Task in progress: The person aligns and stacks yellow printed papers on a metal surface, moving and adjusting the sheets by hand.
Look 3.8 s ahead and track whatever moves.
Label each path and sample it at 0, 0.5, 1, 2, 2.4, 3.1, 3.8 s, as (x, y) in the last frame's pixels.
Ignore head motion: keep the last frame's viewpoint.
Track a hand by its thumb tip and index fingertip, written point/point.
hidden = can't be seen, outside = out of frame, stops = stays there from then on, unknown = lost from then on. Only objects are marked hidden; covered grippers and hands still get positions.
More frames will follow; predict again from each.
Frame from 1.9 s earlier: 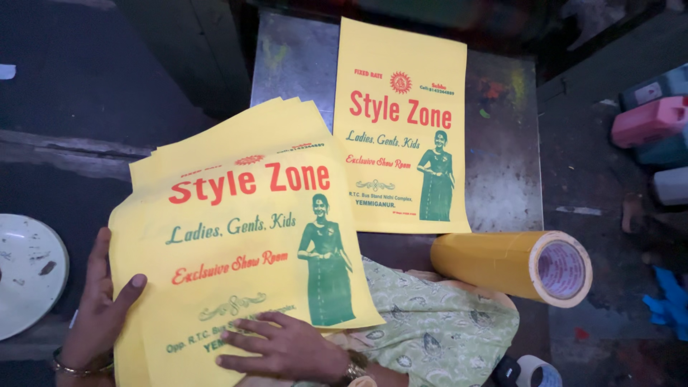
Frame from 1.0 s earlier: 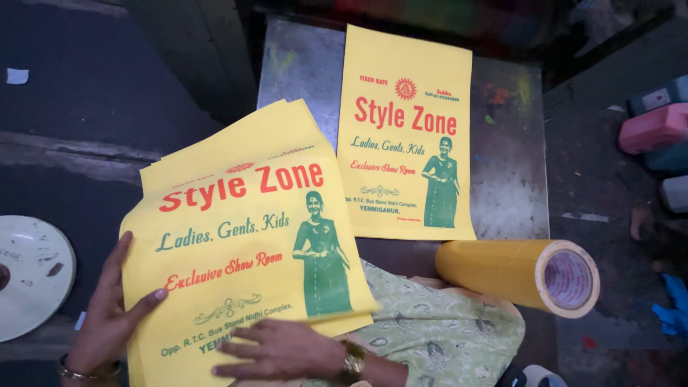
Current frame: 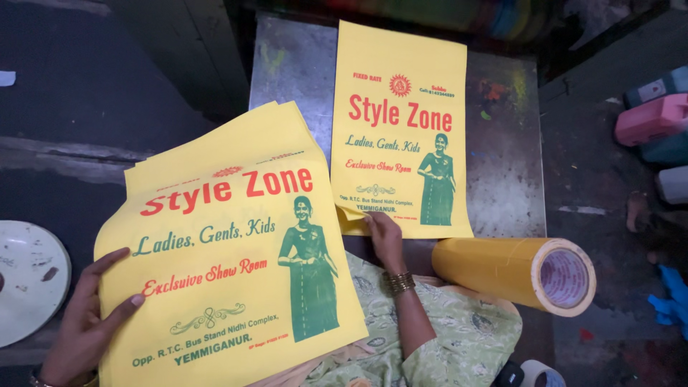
yellow Style Zone sheet: (400, 131) (400, 131) (370, 154) (236, 265) (234, 268) (238, 260) (236, 260)
left hand: (141, 298)/(126, 254) (141, 298)/(126, 253) (140, 294)/(127, 247) (155, 291)/(136, 260) (141, 279)/(123, 250) (155, 284)/(111, 240) (157, 283)/(125, 240)
right hand: (368, 220)/(367, 214) (375, 221)/(383, 224) (348, 242)/(344, 241) outside (255, 383)/(242, 383) (361, 232)/(359, 219) (397, 214)/(396, 205)

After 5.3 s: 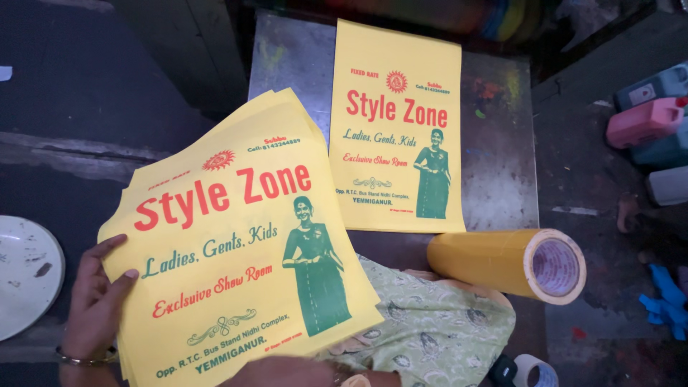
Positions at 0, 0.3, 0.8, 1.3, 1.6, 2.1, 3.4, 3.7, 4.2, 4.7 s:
stack of yellow printed sheets: (237, 242) (240, 242) (245, 239) (244, 247) (293, 161) (229, 252) stops
yellow Style Zone sheet: (397, 127) (397, 127) (399, 128) (372, 137) (212, 275) (245, 285) (311, 200) (311, 203) (315, 204) (316, 205)
left hand: (134, 274)/(123, 241) (139, 272)/(137, 244) (131, 280)/(106, 249) (114, 286)/(95, 241) (105, 260)/(103, 224) (99, 214)/(27, 199) (343, 313)/(341, 251) (340, 292)/(347, 248) (351, 294)/(355, 250) (352, 296)/(355, 255)
right hand: (269, 368)/(244, 363) (346, 227)/(345, 213) (371, 216)/(370, 205) (374, 225)/(363, 211) outside outside (345, 296)/(345, 271) (362, 296)/(362, 257) (367, 285)/(367, 264) (362, 282)/(362, 263)

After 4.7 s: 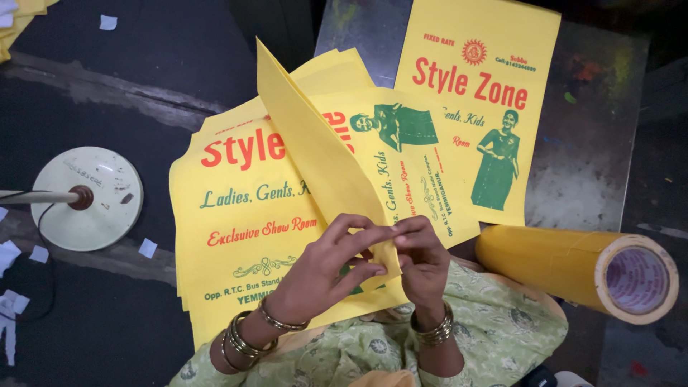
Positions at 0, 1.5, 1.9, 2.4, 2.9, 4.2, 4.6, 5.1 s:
stack of yellow printed sheets: (267, 210) (267, 210) (267, 210) (267, 210) (267, 210) (267, 210) (267, 210) (215, 254)
yellow Style Zone sheet: (360, 172) (370, 175) (371, 174) (366, 174) (353, 187) (343, 167) (398, 119) (324, 180)
left hand: (383, 273)/(393, 231) (373, 273)/(373, 258) (364, 271)/(364, 258) (372, 289)/(365, 249) (283, 194)/(259, 150) (202, 174)/(200, 133) (221, 172)/(239, 158) (243, 217)/(228, 172)
right hand: (397, 261)/(399, 242) (397, 273)/(398, 265) (390, 275)/(394, 268) (376, 291)/(386, 267) (307, 314)/(305, 313) (466, 196)/(469, 192) (404, 201)/(404, 187) (294, 277)/(288, 271)

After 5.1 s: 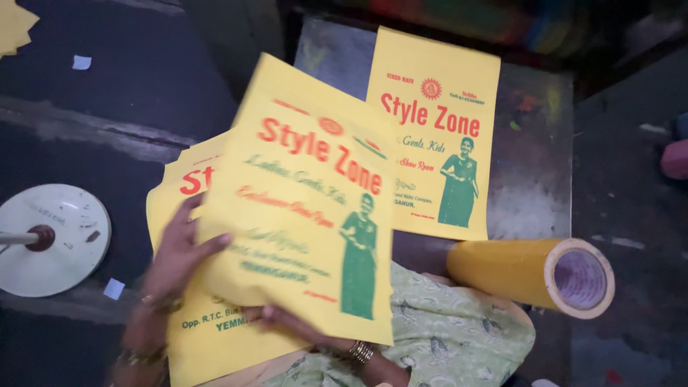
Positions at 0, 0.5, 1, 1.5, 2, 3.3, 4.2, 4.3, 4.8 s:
stack of yellow printed sheets: (204, 274) (260, 235) (266, 224) (264, 226) (265, 226) (259, 226) (264, 225) (263, 225) (247, 247)
yellow Style Zone sheet: (306, 204) (257, 241) (262, 234) (260, 236) (261, 236) hidden hidden hidden hidden
yellow Style Zone sheet: (430, 135) (430, 135) (434, 131) (437, 130) (413, 135) (256, 225) (258, 224) (257, 224) (242, 239)
yellow Style Zone sheet: hidden hidden hidden (393, 145) (393, 145) (431, 135) (433, 132) (437, 133) (335, 153)
left hand: (229, 240)/(214, 198) (181, 302)/(150, 268) (321, 313)/(317, 240) (328, 321)/(333, 256) (328, 320)/(333, 257) (180, 262)/(160, 214) (201, 265)/(186, 237) (201, 266)/(185, 238) (198, 261)/(179, 236)
right hand: (279, 299)/(273, 295) (352, 265)/(343, 244) (384, 225)/(387, 210) (446, 214)/(442, 213) (440, 213)/(442, 208) (379, 228)/(394, 200) (452, 204)/(441, 202) (455, 207)/(446, 199) (323, 247)/(316, 241)

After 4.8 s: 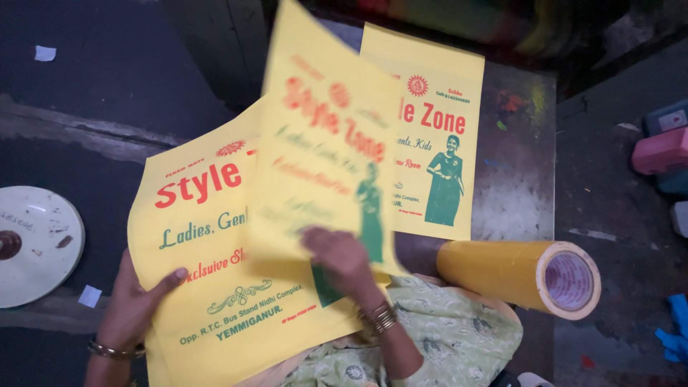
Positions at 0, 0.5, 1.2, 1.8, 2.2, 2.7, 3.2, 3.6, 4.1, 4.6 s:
stack of yellow printed sheets: (237, 258) (257, 233) (259, 234) (259, 236) (253, 242) (255, 237) (280, 210) (324, 180) (394, 99) (388, 127)
yellow Style Zone sheet: (326, 156) (257, 239) (259, 238) (260, 240) (253, 245) hidden hidden hidden hidden hidden
yellow Style Zone sheet: (425, 134) (425, 134) (418, 132) (419, 132) (325, 137) (250, 246) (279, 223) (335, 191) (416, 97) (412, 126)
left hand: (181, 272)/(158, 246) (179, 264)/(165, 241) (188, 272)/(164, 235) (190, 271)/(165, 237) (183, 268)/(163, 239) (173, 271)/(168, 246) (256, 231)/(233, 207) (313, 202)/(306, 189) (418, 197)/(405, 179) (331, 149)/(321, 146)
right hand: (315, 254)/(308, 248) (239, 365)/(223, 344) (369, 229)/(385, 200) (428, 205)/(423, 206) (341, 243)/(335, 229) outside/(214, 372) (431, 279)/(442, 272) (451, 275)/(404, 247) (495, 175)/(495, 151) (472, 196)/(475, 185)

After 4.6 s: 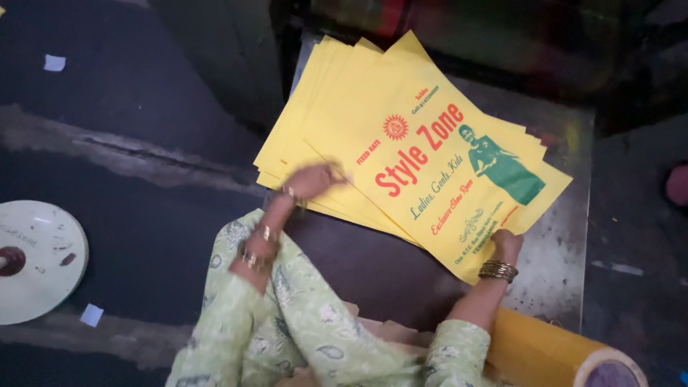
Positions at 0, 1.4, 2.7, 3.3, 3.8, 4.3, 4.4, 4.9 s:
stack of yellow printed sheets: (409, 156) (443, 142) (450, 151) (445, 139) (397, 179) (469, 119) (470, 128) (475, 141)
yellow Style Zone sheet: (435, 161) (458, 148) (449, 162) (444, 144) (397, 179) (469, 119) (469, 134) (474, 147)
left hand: (346, 181)/(336, 174) (312, 125)/(310, 110) (308, 116)/(299, 87) (301, 97)/(293, 75) (306, 142)/(290, 131) (315, 115)/(299, 73) (321, 126)/(313, 90) (325, 107)/(321, 96)
right hand: (496, 235)/(500, 222) (515, 225)/(540, 216) (569, 231)/(590, 230) (577, 216)/(603, 212) (491, 225)/(495, 231) (573, 224)/(593, 222) (574, 228)/(589, 221) (614, 225)/(647, 224)

